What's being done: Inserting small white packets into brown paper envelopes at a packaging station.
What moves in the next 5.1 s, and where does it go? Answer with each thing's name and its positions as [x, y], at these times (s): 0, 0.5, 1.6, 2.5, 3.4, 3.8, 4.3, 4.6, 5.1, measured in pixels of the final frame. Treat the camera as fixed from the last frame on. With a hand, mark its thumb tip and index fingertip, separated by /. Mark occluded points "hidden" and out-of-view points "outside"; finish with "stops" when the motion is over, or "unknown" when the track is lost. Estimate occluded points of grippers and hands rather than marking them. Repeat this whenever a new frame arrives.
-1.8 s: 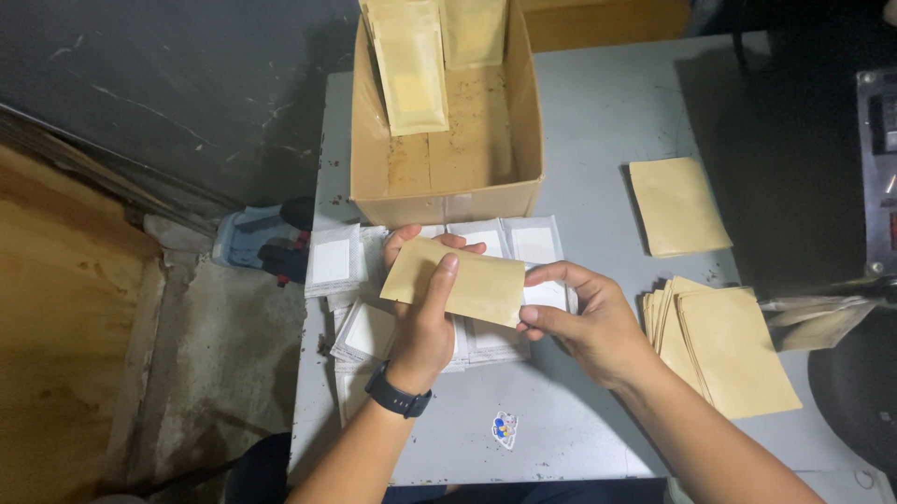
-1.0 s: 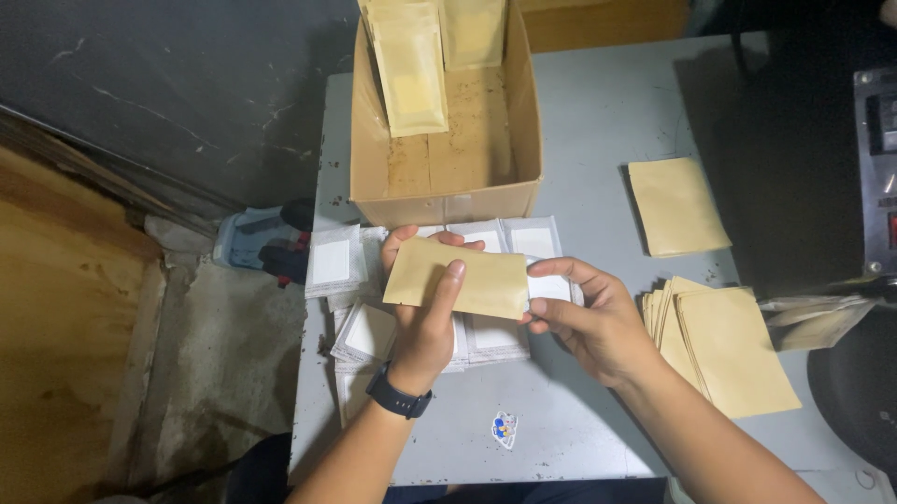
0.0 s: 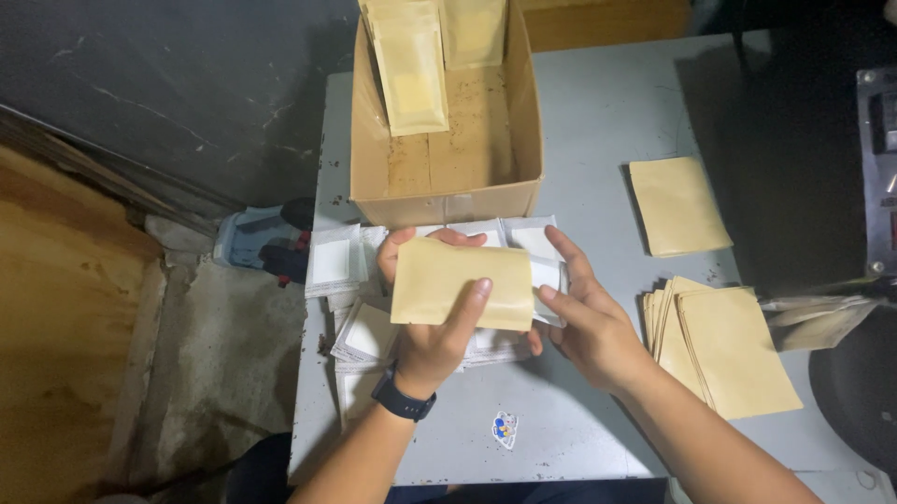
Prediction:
brown paper envelope: [462, 284] [467, 266] [466, 280] [501, 288] [526, 291] [533, 298] [513, 261] [526, 264] [545, 265]
small white packet: [547, 288] [555, 287] [532, 326] hidden hidden hidden hidden hidden hidden
left hand: [487, 281]/[413, 232] [458, 267]/[430, 218] [472, 283]/[495, 242] [522, 315]/[517, 257] [510, 308]/[518, 269] [522, 315]/[531, 287] [484, 256]/[478, 274] [468, 283]/[480, 321] [521, 298]/[517, 329]
right hand: [545, 288]/[547, 233] [525, 283]/[517, 283] [515, 315]/[516, 329] [531, 314]/[530, 313] [555, 301]/[539, 304] [562, 293]/[540, 297] [587, 283]/[554, 289] [546, 304]/[547, 312] [580, 263]/[583, 281]

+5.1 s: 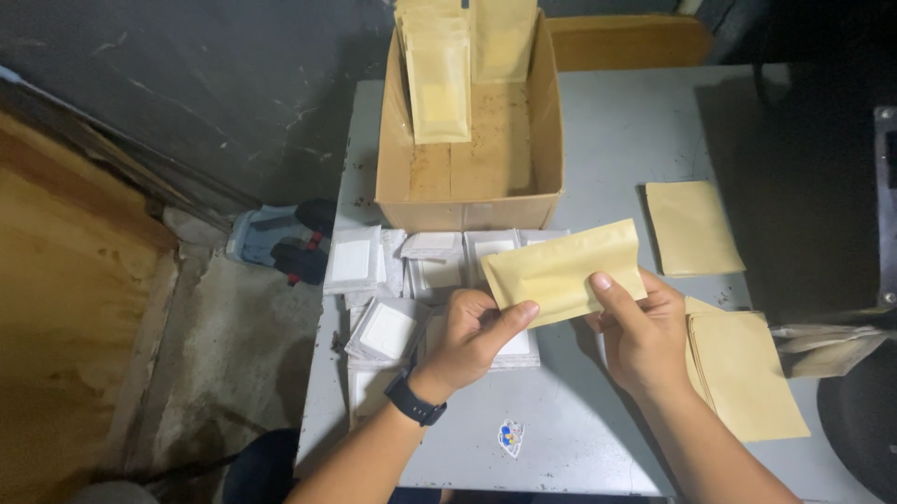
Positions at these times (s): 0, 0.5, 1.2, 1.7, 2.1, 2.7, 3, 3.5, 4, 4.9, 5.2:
brown paper envelope: [563, 274] [562, 273] [567, 271] [568, 263] [568, 271] [548, 260] [548, 260] [549, 262] [551, 261] [557, 259] [559, 259]
left hand: [540, 304]/[533, 334] [524, 309]/[512, 340] [525, 306]/[523, 332] [534, 305]/[530, 328] [521, 293]/[518, 301] [516, 290]/[508, 302] [515, 288]/[509, 298] [516, 288]/[508, 301] [518, 287]/[509, 300] [519, 302]/[504, 323] [532, 310]/[511, 331]
right hand: [596, 275]/[598, 293] [595, 274]/[593, 294] [580, 297]/[578, 301] [585, 288]/[578, 290] [573, 294]/[566, 306] [539, 304]/[550, 327] [536, 301]/[547, 325] [537, 302]/[549, 324] [537, 299]/[544, 320] [546, 311]/[543, 324] [546, 310]/[541, 322]

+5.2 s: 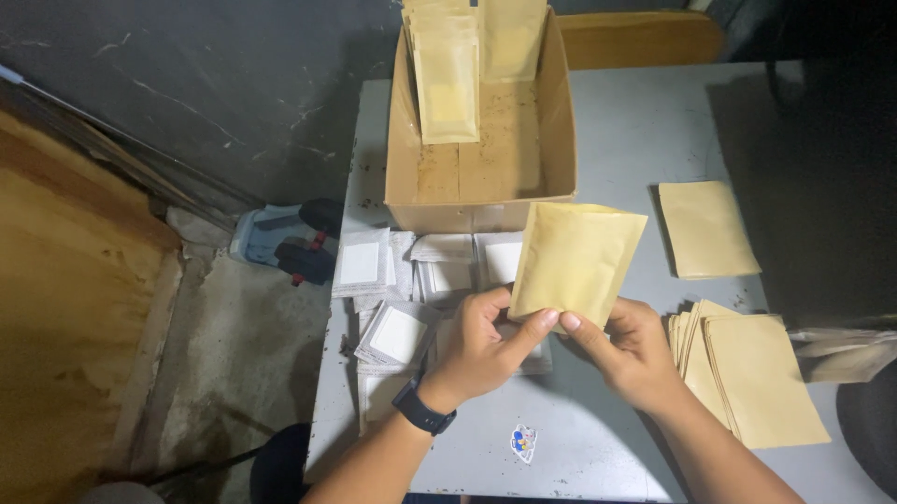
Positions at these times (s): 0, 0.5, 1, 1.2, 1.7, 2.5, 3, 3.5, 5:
brown paper envelope: [576, 265] [575, 266] [575, 268] [576, 268] [548, 282] [558, 281] [557, 299] [539, 64] [518, 37]
left hand: [550, 317]/[528, 338] [558, 317]/[534, 343] [554, 318]/[533, 340] [549, 315]/[531, 337] [529, 299]/[519, 318] [554, 323]/[519, 333] [547, 328]/[493, 336] [510, 297]/[488, 244] [537, 307]/[531, 268]
right hand: [563, 316]/[558, 329] [566, 306]/[561, 317] [563, 305]/[558, 315] [561, 304]/[556, 312] [551, 326]/[556, 340] [565, 314]/[554, 302] [592, 321]/[617, 315] [568, 61]/[598, 81] [530, 42]/[564, 28]

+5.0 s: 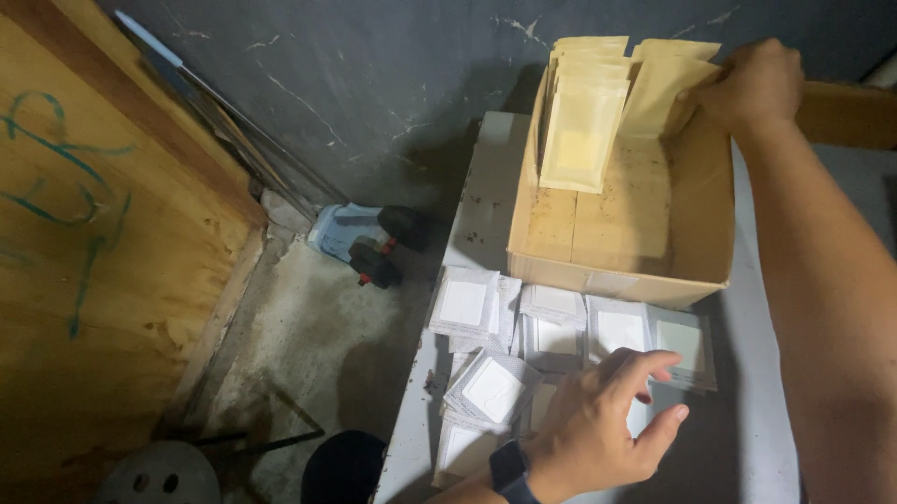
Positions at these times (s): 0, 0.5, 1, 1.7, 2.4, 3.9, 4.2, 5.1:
brown paper envelope: outside outside outside outside outside [656, 342] [657, 333] [677, 361]
left hand: [675, 413]/[674, 366] [675, 410]/[677, 362] [675, 412]/[675, 367] [622, 364]/[624, 342] [639, 378]/[638, 351] [625, 347]/[619, 333] [663, 385]/[650, 374] [691, 425]/[679, 411]
right hand: [675, 97]/[718, 87] [674, 82]/[716, 75] [707, 73]/[713, 78] [781, 447]/[793, 421] outside [704, 381]/[706, 349] [699, 387]/[722, 361] [696, 416]/[715, 406]

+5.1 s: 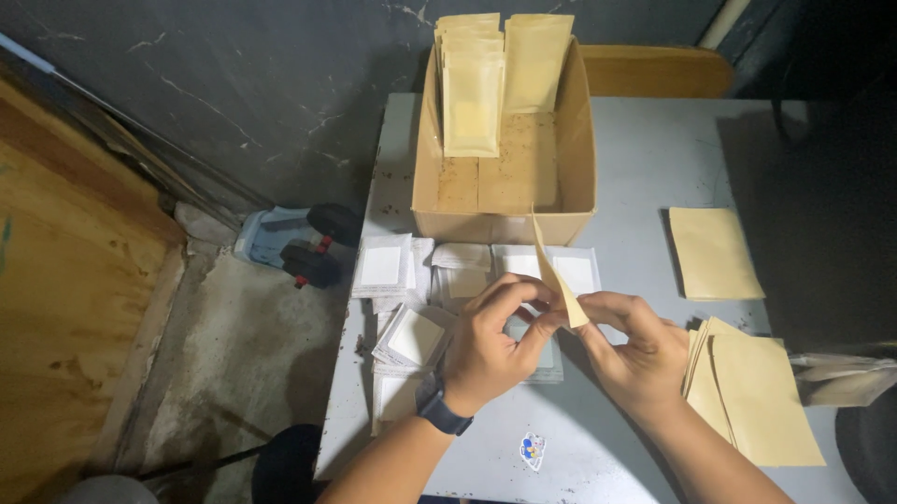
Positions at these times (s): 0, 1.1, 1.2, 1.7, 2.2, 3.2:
brown paper envelope: [556, 273] [557, 273] [558, 273] [514, 249] [528, 266] [541, 261]
left hand: [561, 312]/[554, 305] [546, 303]/[552, 304] [549, 304]/[555, 305] [508, 269]/[516, 268] [495, 266]/[484, 230] [554, 312]/[534, 310]
right hand: [577, 316]/[589, 304] [595, 307]/[600, 299] [598, 307]/[612, 301] [587, 284]/[596, 288] [574, 287]/[587, 253] [566, 312]/[565, 311]

